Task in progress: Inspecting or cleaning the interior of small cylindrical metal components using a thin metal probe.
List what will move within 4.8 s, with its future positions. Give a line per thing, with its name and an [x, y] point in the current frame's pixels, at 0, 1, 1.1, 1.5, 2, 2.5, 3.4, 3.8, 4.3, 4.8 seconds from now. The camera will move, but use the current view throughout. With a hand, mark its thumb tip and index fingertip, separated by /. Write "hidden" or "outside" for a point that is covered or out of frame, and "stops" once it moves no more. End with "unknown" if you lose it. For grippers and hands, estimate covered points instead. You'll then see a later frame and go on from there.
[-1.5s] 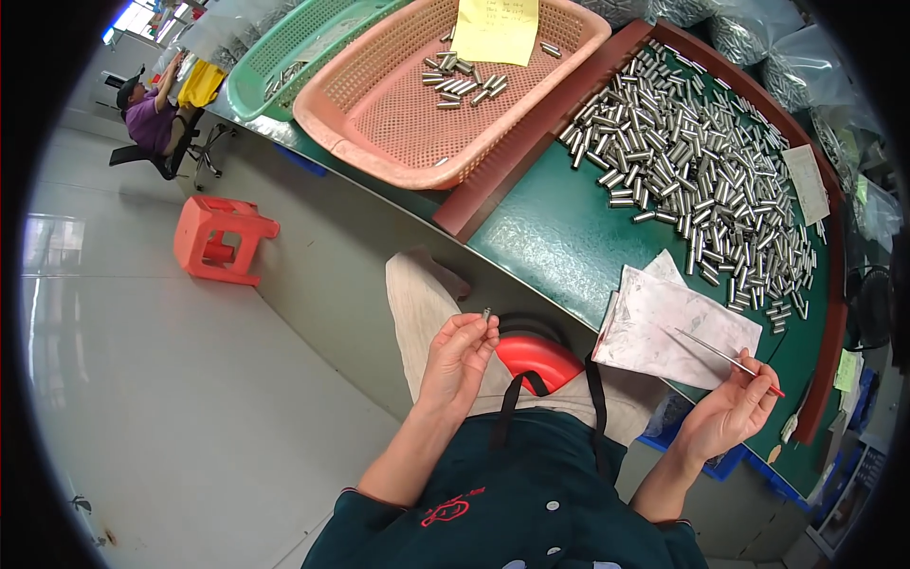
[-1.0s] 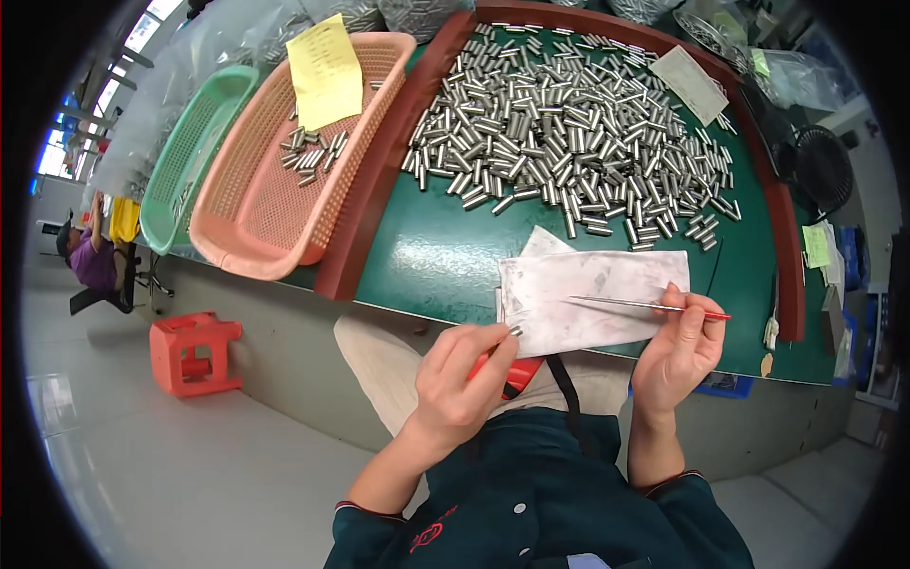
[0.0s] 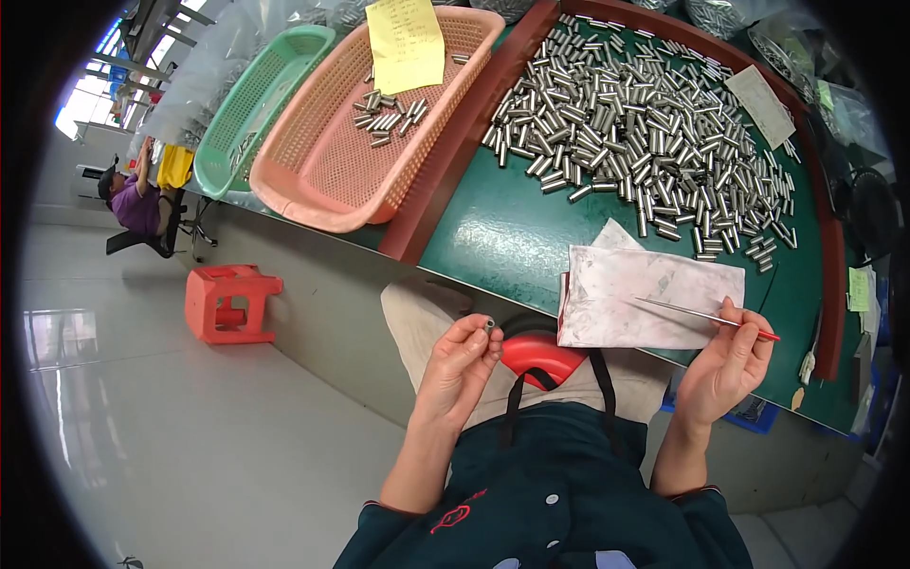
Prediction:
small metal cylinder: [489, 326] [485, 327] [485, 327] [483, 326] [478, 330] [482, 339] [477, 328] [481, 326] [360, 160] hidden
left hand: [476, 335]/[481, 321] [472, 331]/[483, 324] [472, 331]/[483, 324] [469, 327]/[481, 320] [466, 336]/[478, 314] [466, 343]/[466, 336] [464, 331]/[471, 334] [465, 332]/[473, 332] [347, 162]/[348, 151] [564, 207]/[565, 201]
right hand: [752, 330]/[744, 314] [751, 330]/[743, 314] [751, 330]/[743, 314] [752, 331]/[744, 315] [753, 329]/[746, 314] [754, 330]/[747, 314] [751, 330]/[743, 314] [748, 329]/[743, 316] [733, 328]/[733, 318] [731, 329]/[731, 322]

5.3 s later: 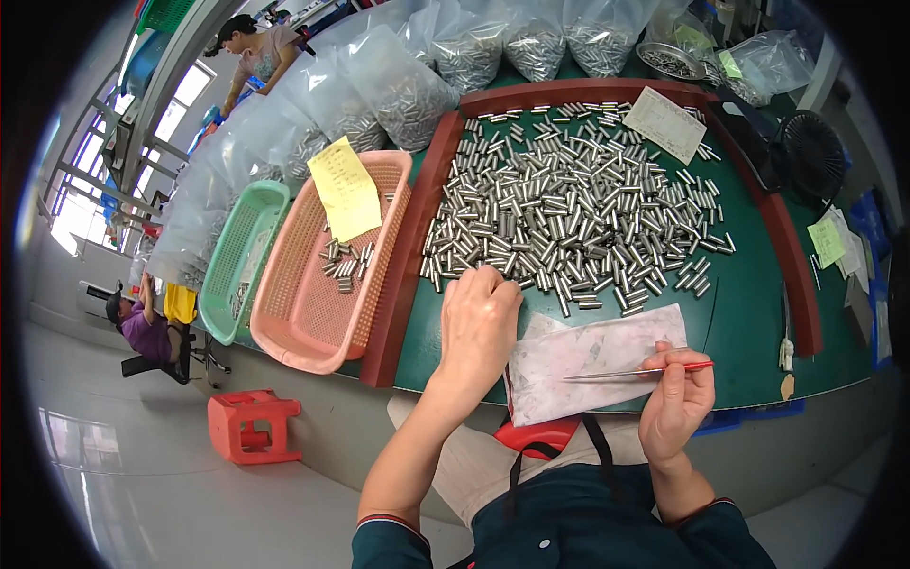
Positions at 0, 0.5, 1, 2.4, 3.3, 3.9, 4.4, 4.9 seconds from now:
thin metal probe with red handle: [640, 371] [644, 374] [648, 370] [503, 468] [507, 471] [504, 468] [502, 476] [506, 465]
small metal cylinder: hidden hidden [454, 400] [477, 443] [471, 441] [471, 440] [448, 433] [471, 436]
left hand: [513, 300]/[511, 298] [565, 323]/[562, 318] [453, 410]/[450, 399] [468, 449]/[476, 439] [469, 450]/[468, 441] [476, 450]/[467, 442] [452, 439]/[446, 435] [475, 446]/[466, 438]
right hand: [669, 363]/[668, 359] [677, 367]/[674, 363] [687, 361]/[680, 357] [506, 481]/[512, 469] [511, 491]/[514, 475] [506, 488]/[505, 473] [516, 496]/[507, 485] [516, 474]/[513, 472]

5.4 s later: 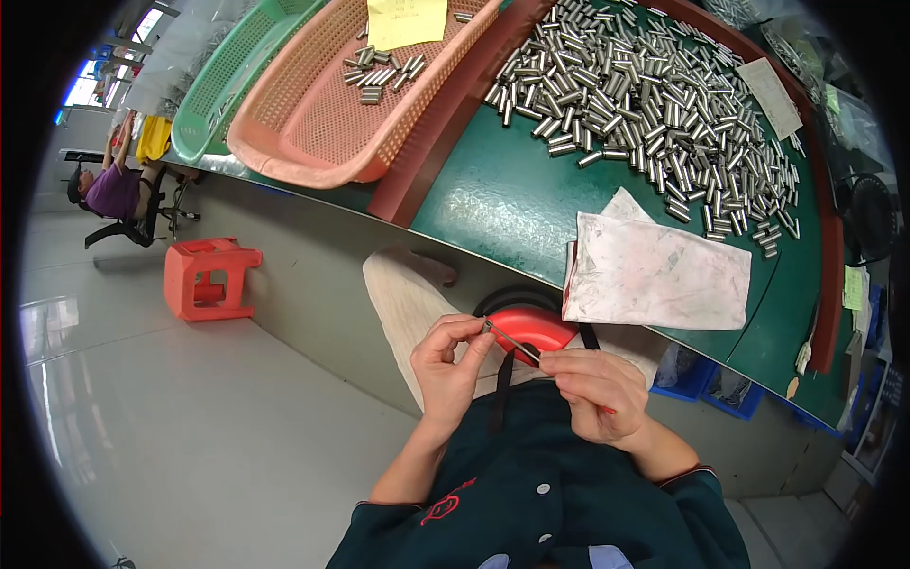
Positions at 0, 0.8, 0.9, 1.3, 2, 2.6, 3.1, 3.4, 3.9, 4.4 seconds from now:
thin metal probe with red handle: [549, 367] [548, 368] [554, 373] [545, 373] [554, 361] [551, 365] [552, 374] [548, 377] [558, 365] [708, 329]
small metal cylinder: [486, 326] [485, 329] [494, 329] [466, 317] [483, 323] [486, 325] [485, 332] [487, 330] [492, 322] [482, 305]
left hand: [484, 337]/[478, 327] [485, 340]/[475, 333] [489, 343]/[481, 335] [462, 327]/[455, 319] [477, 331]/[473, 321] [479, 333]/[475, 323] [472, 334]/[479, 327] [473, 334]/[480, 329] [475, 331]/[482, 321] [467, 309]/[469, 295]
right hand: [552, 383]/[558, 374] [544, 390]/[560, 373] [549, 393]/[568, 378] [554, 395]/[561, 389] [558, 375]/[566, 369] [557, 378]/[561, 373] [558, 385]/[562, 381] [547, 391]/[558, 384] [558, 380]/[573, 376] [738, 349]/[733, 341]

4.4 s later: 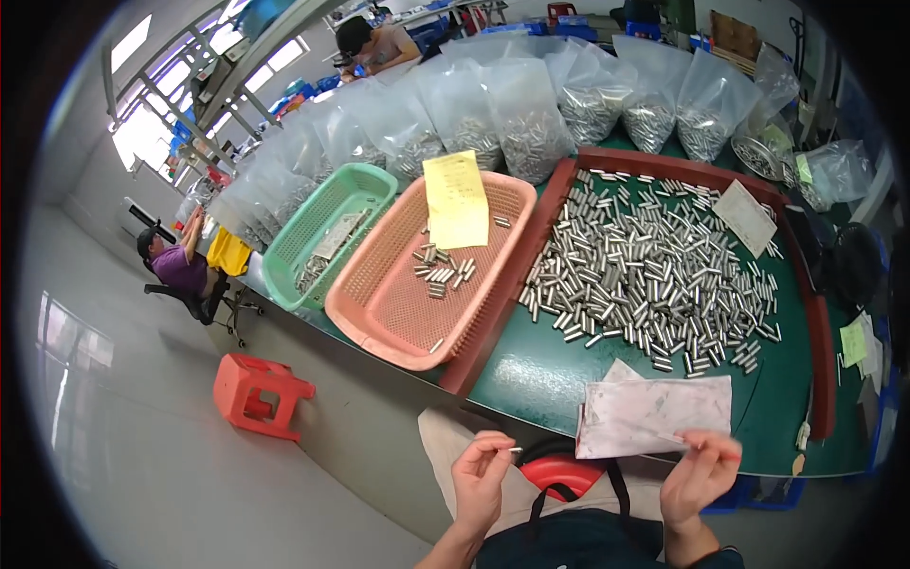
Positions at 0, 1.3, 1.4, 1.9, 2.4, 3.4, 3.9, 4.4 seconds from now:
thin metal probe with red handle: [682, 442] [701, 403] [702, 403] [709, 397] [707, 394] [573, 475] [570, 469] [589, 469]
small metal cylinder: [515, 450] hidden hidden [499, 429] [498, 432] [514, 450] [516, 450] [520, 454]
left hand: [504, 452]/[505, 443] [622, 451]/[626, 435] [616, 443]/[619, 427] [488, 438]/[488, 431] [485, 438]/[489, 432] [502, 455]/[503, 447] stops
right hand: [709, 450]/[705, 445] [732, 412]/[729, 405] [731, 409]/[730, 401] [744, 407]/[737, 394] [745, 405]/[735, 393] [580, 483]/[586, 477] [578, 476]/[583, 469] [596, 481]/[606, 477]

